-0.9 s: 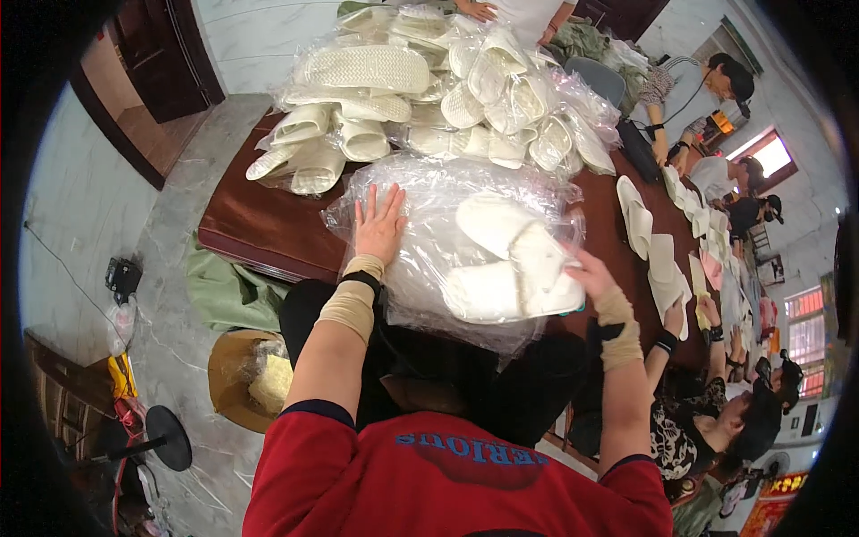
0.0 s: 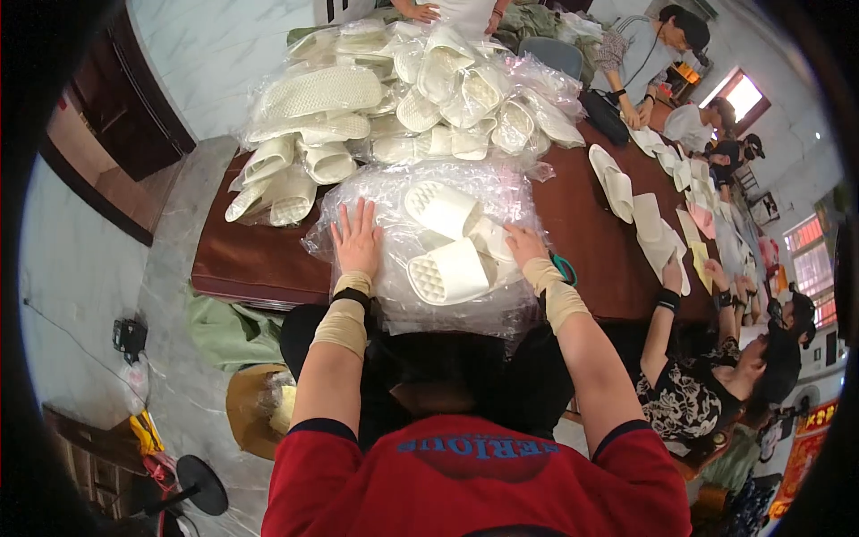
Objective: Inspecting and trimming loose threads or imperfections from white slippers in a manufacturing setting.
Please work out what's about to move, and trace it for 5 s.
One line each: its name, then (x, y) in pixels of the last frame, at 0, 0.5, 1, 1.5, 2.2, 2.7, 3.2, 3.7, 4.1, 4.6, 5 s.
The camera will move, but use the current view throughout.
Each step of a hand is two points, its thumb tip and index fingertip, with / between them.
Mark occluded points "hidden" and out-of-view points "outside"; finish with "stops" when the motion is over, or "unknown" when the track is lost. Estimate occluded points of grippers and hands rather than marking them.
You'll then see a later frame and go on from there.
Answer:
white slipper: (460, 270) (460, 270) (460, 270) (460, 270) (460, 270) (459, 275) (514, 325) (473, 242) (589, 177) (605, 195) (605, 195)
white slipper: (456, 217) (457, 221) (457, 221) (457, 221) (457, 221) (457, 221) (457, 221) (446, 221) (581, 156) (611, 175) (611, 175)
teal-handled scissors: (561, 266) (546, 269) (578, 239) (455, 268) (563, 256) stops
pair of white slippers in a clear bag: (459, 77) (459, 77) (459, 77) (459, 77) (459, 77) (459, 77) (459, 77) (459, 77) (459, 77) (459, 77) (520, 57)
left hand: (377, 230)/(370, 203) (388, 239)/(392, 219) (404, 239)/(404, 237) (408, 230)/(409, 225) (237, 405)/(238, 405) (397, 246)/(403, 218) (411, 241)/(414, 215) (404, 247)/(403, 214) (408, 243)/(405, 214) stops
right hand: (507, 238)/(505, 225) (549, 269)/(557, 258) (564, 238)/(572, 222) (461, 279)/(459, 251) (567, 237)/(573, 225) (464, 266)/(471, 254) (547, 342)/(533, 321) (485, 266)/(473, 248) (593, 199)/(594, 184) (430, 105)/(441, 73) (572, 7)/(567, 7)

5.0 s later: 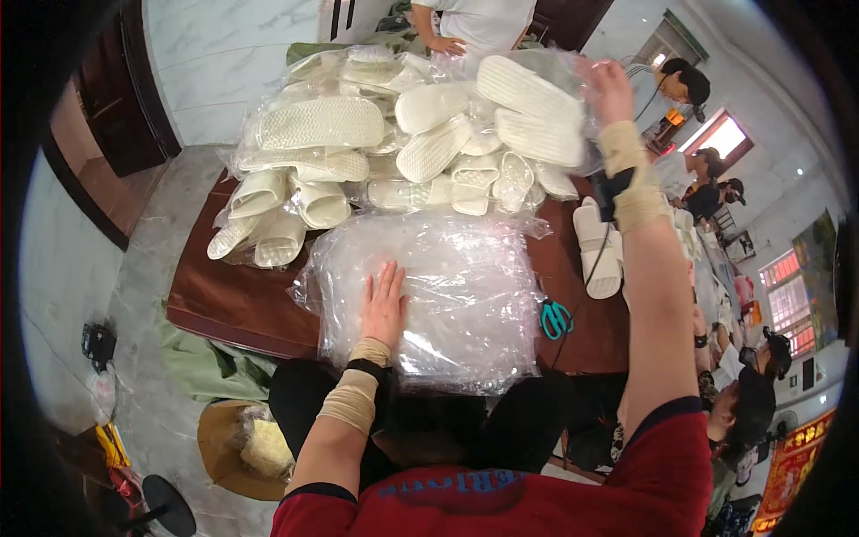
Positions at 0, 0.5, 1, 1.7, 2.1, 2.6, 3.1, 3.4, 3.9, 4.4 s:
pair of white slippers in a clear bag: (534, 110) (544, 204) (431, 288) (418, 327) (426, 322) (426, 322) (431, 316) (426, 319) (441, 298) (443, 283)
left hand: (403, 298)/(401, 269) (403, 294)/(401, 268) (391, 306)/(390, 285) (394, 325)/(394, 305) (396, 314)/(395, 294) (392, 322)/(391, 301) (388, 321)/(386, 302) (388, 321)/(387, 302) (391, 305)/(389, 288) (356, 266)/(359, 244)
right hand: (598, 66)/(593, 66) (635, 45)/(620, 45) (551, 327)/(542, 328) (491, 314)/(489, 304) (516, 284)/(497, 281) (509, 291)/(498, 282) (515, 285)/(494, 272) (489, 310)/(483, 277) (499, 273)/(505, 276) (500, 271)/(510, 273)

